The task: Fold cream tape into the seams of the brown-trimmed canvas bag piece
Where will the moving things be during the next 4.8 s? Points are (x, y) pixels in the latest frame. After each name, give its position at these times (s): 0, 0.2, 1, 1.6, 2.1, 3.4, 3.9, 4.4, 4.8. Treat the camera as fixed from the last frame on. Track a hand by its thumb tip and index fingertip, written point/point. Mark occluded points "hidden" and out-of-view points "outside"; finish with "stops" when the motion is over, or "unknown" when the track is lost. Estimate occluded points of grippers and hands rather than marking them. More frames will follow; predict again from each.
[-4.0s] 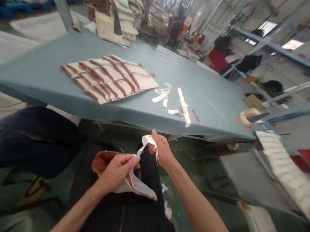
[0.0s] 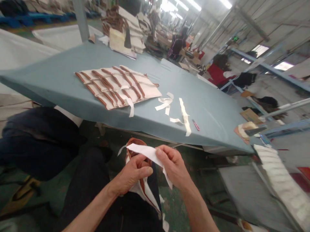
brown-trimmed canvas bag piece: (143, 184) (143, 189) (144, 202) (130, 192) (114, 200) (131, 180) (129, 179) (127, 184) (128, 183)
cream tape strip: (148, 153) (148, 169) (138, 172) (146, 167) (126, 183) (139, 173) (137, 169) (136, 171) (137, 173)
left hand: (157, 170)/(158, 161) (151, 163)/(153, 163) (162, 186)/(157, 194) (124, 168)/(121, 185) (105, 198)/(94, 231) (139, 170)/(142, 178) (137, 169)/(139, 177) (132, 169)/(133, 180) (135, 176)/(134, 180)
right hand: (156, 149)/(154, 161) (157, 171)/(155, 182) (136, 174)/(134, 175) (146, 163)/(143, 170) (124, 182)/(125, 190) (141, 168)/(142, 173) (137, 166)/(139, 172) (136, 169)/(139, 175) (136, 170)/(139, 176)

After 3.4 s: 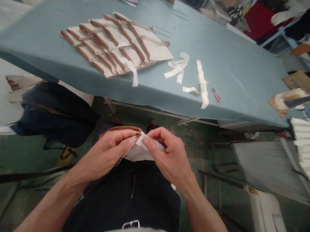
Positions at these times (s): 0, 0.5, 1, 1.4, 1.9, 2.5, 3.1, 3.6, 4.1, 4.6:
brown-trimmed canvas bag piece: (133, 148) (132, 148) (131, 152) (132, 151) (128, 143) (128, 147) (140, 164) (139, 164) stops
cream tape strip: (142, 142) (141, 139) (140, 141) (141, 142) (142, 142) (143, 157) (134, 168) (128, 173) (128, 170) (129, 168)
left hand: (141, 139)/(146, 148) (139, 138)/(143, 147) (135, 139)/(138, 149) (138, 145)/(138, 148) (134, 145)/(140, 146) (138, 145)/(139, 153) (134, 141)/(131, 153) (135, 148)/(131, 160) (137, 143)/(130, 155) (138, 142)/(127, 152)
right hand: (144, 138)/(146, 143) (140, 136)/(143, 142) (140, 138)/(143, 144) (139, 139)/(144, 145) (137, 140)/(143, 146) (137, 140)/(144, 147) (140, 142)/(133, 135) (137, 144)/(136, 147) (137, 137)/(140, 144) (141, 141)/(141, 143)

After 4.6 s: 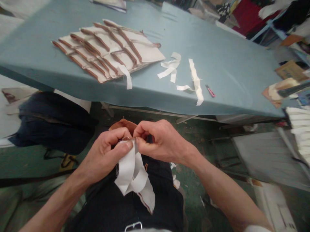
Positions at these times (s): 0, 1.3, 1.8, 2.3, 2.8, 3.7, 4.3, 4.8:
brown-trimmed canvas bag piece: (136, 164) (132, 162) (135, 161) (134, 165) (135, 164) (134, 164) (138, 164) (149, 160)
cream tape strip: (127, 169) (136, 175) (135, 179) (138, 189) (141, 189) (141, 193) (171, 218) hidden
left hand: (134, 143)/(125, 154) (126, 159)/(135, 159) (126, 159)/(132, 162) (135, 168)/(121, 185) (131, 173)/(132, 183) (138, 168)/(126, 186) (167, 189)/(165, 203) (185, 191)/(179, 192)
right hand: (138, 141)/(138, 144) (131, 155)/(136, 155) (139, 157)/(143, 166) (140, 169)/(142, 174) (138, 166)/(148, 176) (141, 174)/(145, 177) (162, 164)/(165, 174) (145, 152)/(152, 164)

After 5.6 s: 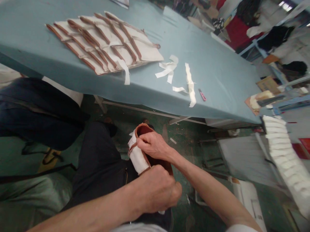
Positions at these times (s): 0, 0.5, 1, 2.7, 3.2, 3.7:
brown-trimmed canvas bag piece: (144, 157) (148, 155) (150, 154) (138, 143) hidden outside
left hand: (171, 192)/(167, 194) (172, 188)/(172, 192) (174, 189)/(173, 193) (164, 128)/(169, 122) outside outside
right hand: (137, 141)/(146, 148) (142, 135)/(151, 143) (145, 139)/(154, 155) unknown

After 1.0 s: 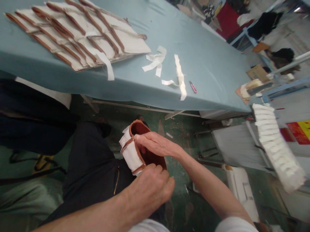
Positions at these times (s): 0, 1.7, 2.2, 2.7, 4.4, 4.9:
brown-trimmed canvas bag piece: (139, 152) (131, 143) outside outside stops
brown-trimmed canvas bag piece: (120, 29) (120, 29) (120, 29) (120, 29) hidden (134, 100)
left hand: (166, 184)/(164, 188) (146, 124)/(152, 118) unknown

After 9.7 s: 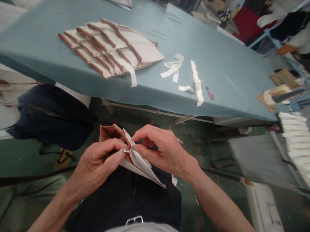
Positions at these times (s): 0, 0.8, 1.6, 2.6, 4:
brown-trimmed canvas bag piece: (132, 158) (132, 158) (131, 159) (123, 149) hidden
cream tape strip: (130, 70) (130, 70) (130, 70) (130, 70) (112, 49)
left hand: (125, 151)/(130, 160) (125, 149)/(128, 162) (125, 146)/(120, 164) (118, 138)/(125, 143) unknown
right hand: (134, 145)/(133, 147) (132, 145)/(130, 150) (124, 137)/(126, 142) (131, 153)/(129, 152) (112, 53)/(118, 63)

